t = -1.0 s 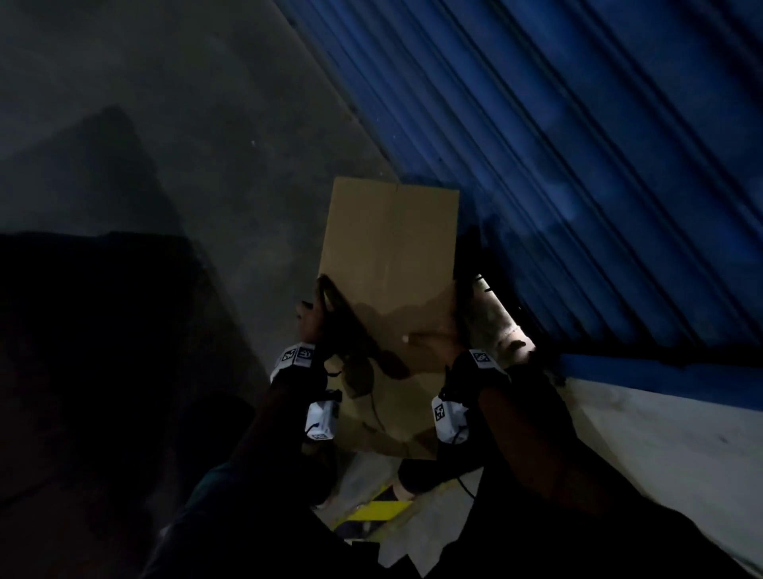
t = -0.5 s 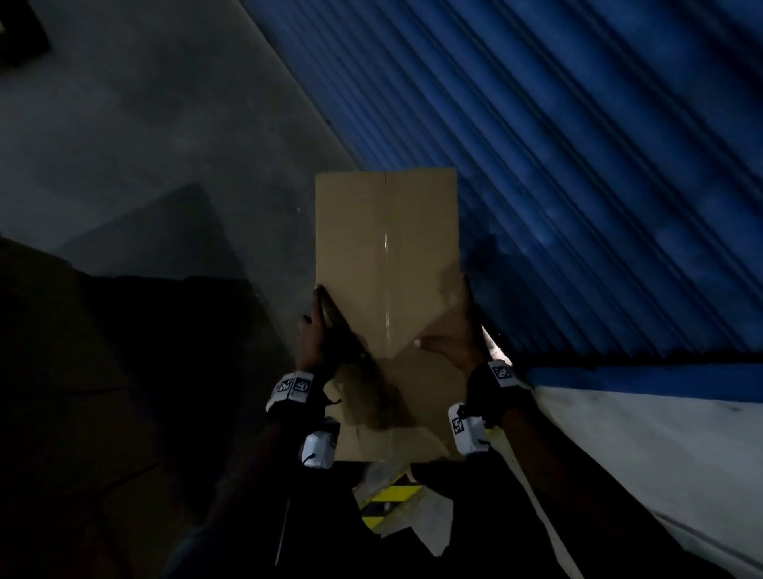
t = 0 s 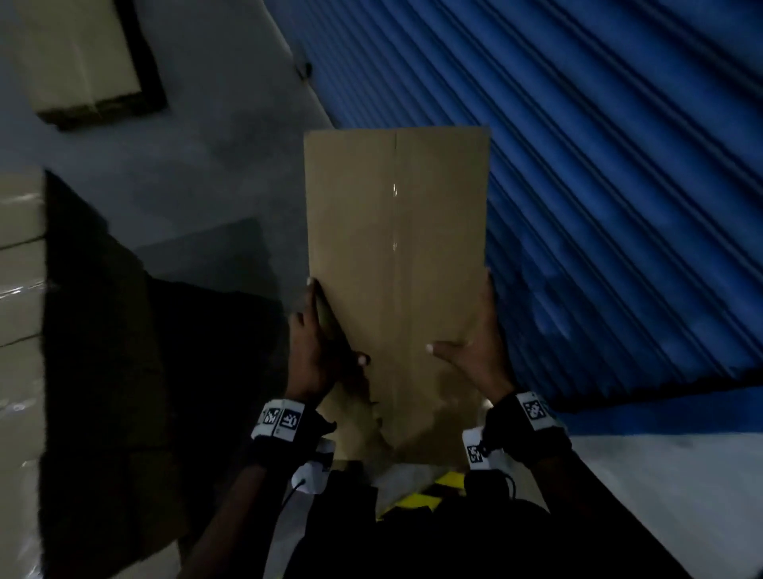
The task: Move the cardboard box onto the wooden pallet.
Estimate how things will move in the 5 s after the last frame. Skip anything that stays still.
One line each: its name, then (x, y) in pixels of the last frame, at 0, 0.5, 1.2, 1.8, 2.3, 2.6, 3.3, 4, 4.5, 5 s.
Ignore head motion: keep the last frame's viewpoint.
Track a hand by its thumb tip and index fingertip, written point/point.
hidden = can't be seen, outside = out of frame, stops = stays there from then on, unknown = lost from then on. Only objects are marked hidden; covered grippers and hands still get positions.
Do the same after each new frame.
taped brown cardboard box: (397, 293) (386, 509) outside hidden hidden hidden hidden hidden outside outside
left hand: (376, 361)/(308, 281) outside/(259, 538) outside unknown
right hand: (427, 345)/(490, 274) (442, 548)/(481, 430) outside unknown

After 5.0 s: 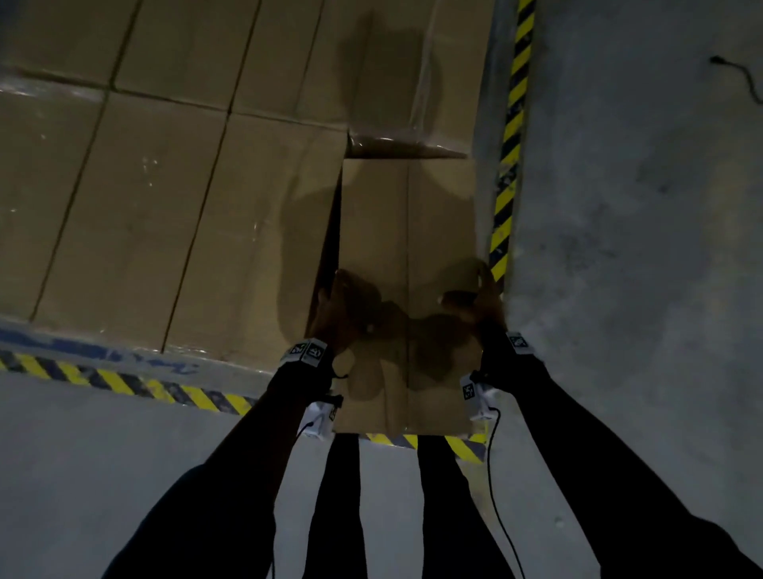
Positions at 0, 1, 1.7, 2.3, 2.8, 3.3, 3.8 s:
taped brown cardboard box: (408, 294) (398, 288) (388, 274) (388, 273) (383, 278) (383, 270) (380, 276)
left hand: (367, 322)/(340, 283) (344, 441)/(351, 369) (309, 380)/(318, 326) (321, 394)/(318, 340) (315, 388)/(324, 352) (308, 379)/(318, 339) (319, 395)/(320, 350)
right hand: (433, 294)/(475, 256) (415, 427)/(445, 374) (409, 408)/(430, 361) (415, 406)/(428, 358) (414, 406)/(427, 361) (413, 409)/(430, 354) (400, 414)/(420, 367)

